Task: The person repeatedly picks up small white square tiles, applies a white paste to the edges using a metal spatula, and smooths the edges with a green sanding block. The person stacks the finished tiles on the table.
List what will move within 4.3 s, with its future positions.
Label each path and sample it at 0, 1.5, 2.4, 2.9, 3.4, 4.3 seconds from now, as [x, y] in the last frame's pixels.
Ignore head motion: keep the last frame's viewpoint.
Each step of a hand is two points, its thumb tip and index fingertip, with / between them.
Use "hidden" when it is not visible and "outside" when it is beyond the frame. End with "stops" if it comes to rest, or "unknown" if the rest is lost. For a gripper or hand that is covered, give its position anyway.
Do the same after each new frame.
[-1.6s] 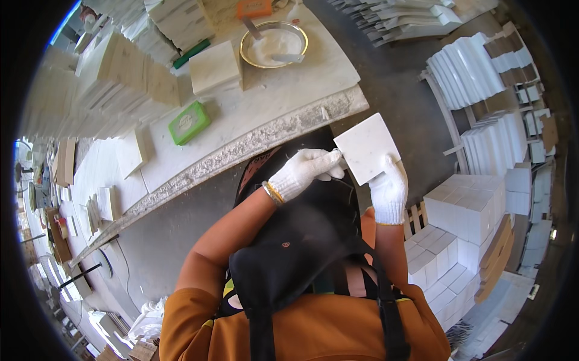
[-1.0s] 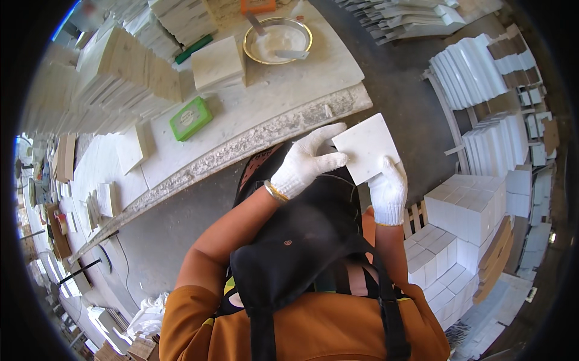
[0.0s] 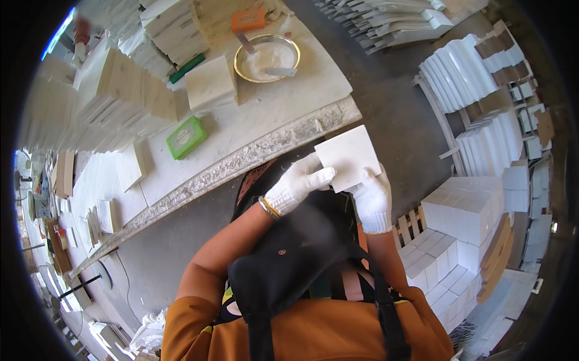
white square tile: [348, 158] [333, 178] [337, 91] stops
left hand: [335, 170]/[339, 158] [322, 164]/[327, 165] [328, 128]/[315, 95] [336, 120]/[329, 82] [340, 116]/[329, 80] [346, 116]/[334, 83]
right hand: [365, 170]/[360, 156] [379, 154]/[359, 157] [357, 95]/[350, 95] [380, 105]/[376, 108] [378, 109]/[372, 103] [189, 150]/[182, 146]

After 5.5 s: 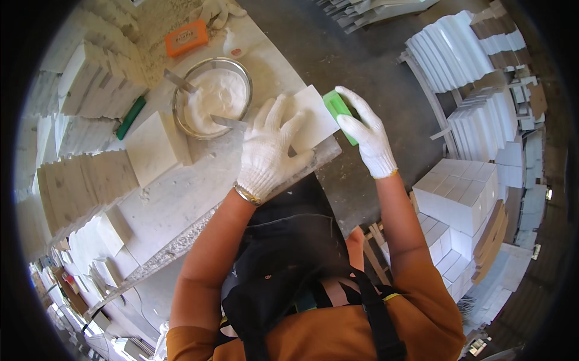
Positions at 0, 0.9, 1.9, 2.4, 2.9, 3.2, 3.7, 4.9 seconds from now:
green sanding block: [340, 116] [338, 109] [346, 101] [335, 98] [330, 100] [350, 116] [361, 126] [345, 119]
left hand: [306, 152]/[301, 113] [307, 151]/[304, 113] [307, 154]/[308, 118] [308, 156]/[311, 121] [306, 155]/[308, 119] [305, 156]/[308, 120] [316, 153]/[300, 116] [313, 153]/[311, 108]
right hand: [342, 116]/[341, 91] [337, 109]/[338, 89] [348, 98]/[344, 83] [332, 95]/[331, 77] [329, 99]/[330, 78] [348, 114]/[347, 94] [369, 119]/[364, 108] [344, 111]/[349, 92]

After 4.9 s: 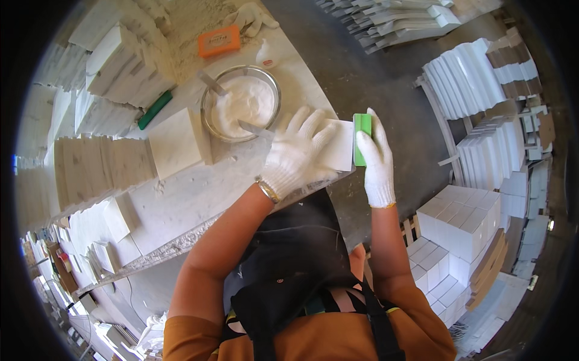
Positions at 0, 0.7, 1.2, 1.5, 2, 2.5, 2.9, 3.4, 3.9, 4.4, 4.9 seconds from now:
green sanding block: [362, 139] [360, 140] [356, 149] [374, 139] [322, 183] [198, 213] [166, 201] [182, 203] stops
left hand: [328, 168]/[332, 125] [330, 169]/[333, 125] [332, 170]/[334, 122] [332, 164]/[329, 116] [276, 210]/[268, 185] [187, 239]/[184, 229] [155, 247]/[157, 239] [329, 177]/[348, 167] [375, 182]/[386, 182] [284, 195]/[294, 179] [257, 192]/[250, 151]
right hand: [362, 132]/[368, 113] [357, 134]/[368, 113] [354, 148]/[367, 124] [374, 135]/[381, 119] [322, 185]/[323, 151] [212, 231]/[192, 214] [183, 234]/[169, 221] [314, 219]/[317, 180] [379, 194]/[387, 172] [335, 143]/[343, 138] [358, 135]/[355, 133]

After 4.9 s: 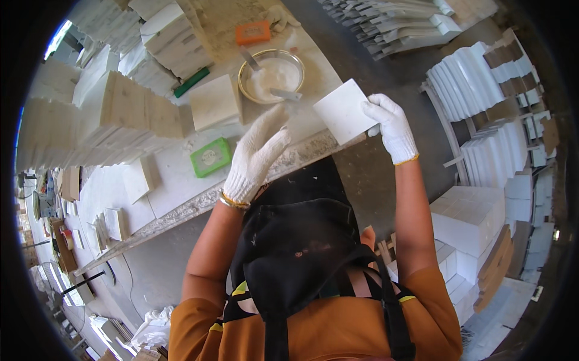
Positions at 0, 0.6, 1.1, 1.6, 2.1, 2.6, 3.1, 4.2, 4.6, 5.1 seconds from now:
white square tile: [346, 111] [284, 136] [273, 134] [271, 130] [269, 136] [262, 137] [269, 151] [236, 176] [193, 215] [179, 226]
left hand: [287, 133]/[279, 108] [279, 133]/[288, 124] [270, 134]/[278, 127] [266, 133]/[282, 123] [261, 140]/[285, 127] [262, 144]/[277, 128] [267, 161]/[270, 143] [233, 185]/[237, 168] [195, 220]/[199, 204] [183, 230]/[191, 212]
right hand: [366, 105]/[363, 106] [322, 117]/[319, 118] [307, 123]/[305, 123] [312, 153]/[312, 135] [294, 168]/[299, 140] [302, 148]/[303, 134] [316, 152]/[311, 137] [279, 187]/[267, 155] [252, 215]/[230, 196] [234, 214]/[219, 193]

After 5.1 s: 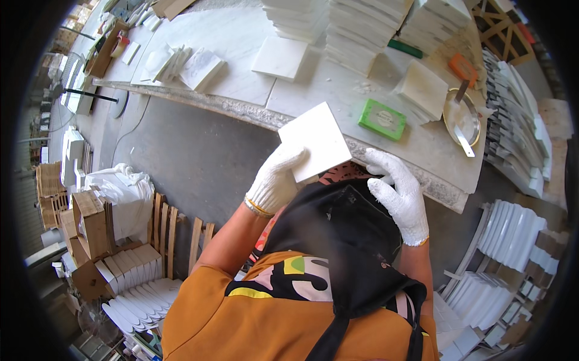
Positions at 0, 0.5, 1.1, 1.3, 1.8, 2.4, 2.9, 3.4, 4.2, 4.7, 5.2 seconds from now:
white square tile: [315, 143] [316, 147] [310, 146] [309, 145] [317, 149] [299, 132] [314, 133] [393, 148] [427, 142] [427, 134] [389, 134]
left hand: [303, 147]/[313, 137] [303, 155]/[315, 141] [297, 150]/[303, 139] [295, 149]/[301, 140] [305, 154]/[312, 142] [287, 142]/[292, 126] [306, 142]/[309, 123] [388, 149]/[387, 139] [425, 146]/[421, 128] [425, 136]/[420, 119] [381, 137]/[381, 125]
right hand: [372, 184]/[371, 154] [362, 162]/[351, 136] [375, 181]/[363, 162] [375, 177]/[365, 156] [367, 169]/[354, 148] [374, 174]/[365, 154] [421, 170]/[419, 157] [472, 162]/[481, 157] [457, 145]/[460, 136] [474, 153]/[475, 144] [469, 166]/[470, 154]

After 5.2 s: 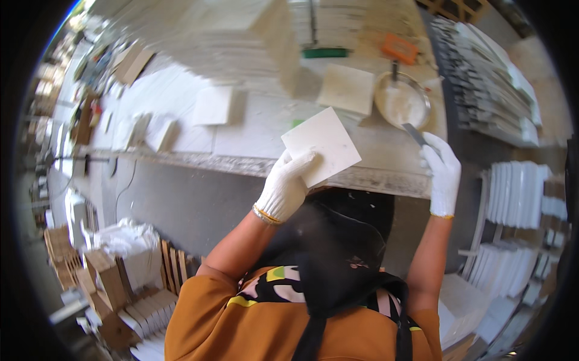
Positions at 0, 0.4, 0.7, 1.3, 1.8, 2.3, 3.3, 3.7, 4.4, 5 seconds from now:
white square tile: [320, 147] [226, 166] [212, 171] [218, 168] [230, 170] [242, 174] [272, 193] [283, 188] [294, 191] [283, 192]
green sanding block: [298, 124] [298, 124] [298, 124] [298, 124] [298, 124] [298, 124] [274, 162] [290, 174] [312, 171] [301, 178]
metal spatula: [416, 136] [402, 120] [410, 119] [413, 120] [401, 93] [399, 124] stops
left hand: [308, 154]/[314, 141] [218, 177]/[221, 166] [207, 179]/[209, 170] [211, 180]/[215, 164] [223, 182]/[227, 165] [233, 184]/[239, 166] [259, 196]/[272, 172] [271, 179]/[281, 170] [283, 184]/[292, 174] [270, 184]/[278, 174]
right hand: [428, 149]/[426, 135] [415, 133]/[417, 119] [422, 131]/[423, 115] [425, 133]/[426, 118] [416, 114]/[415, 105] [332, 152]/[327, 119] [288, 184]/[278, 146] [300, 195]/[294, 161] [320, 188]/[322, 154] [309, 194]/[308, 158]

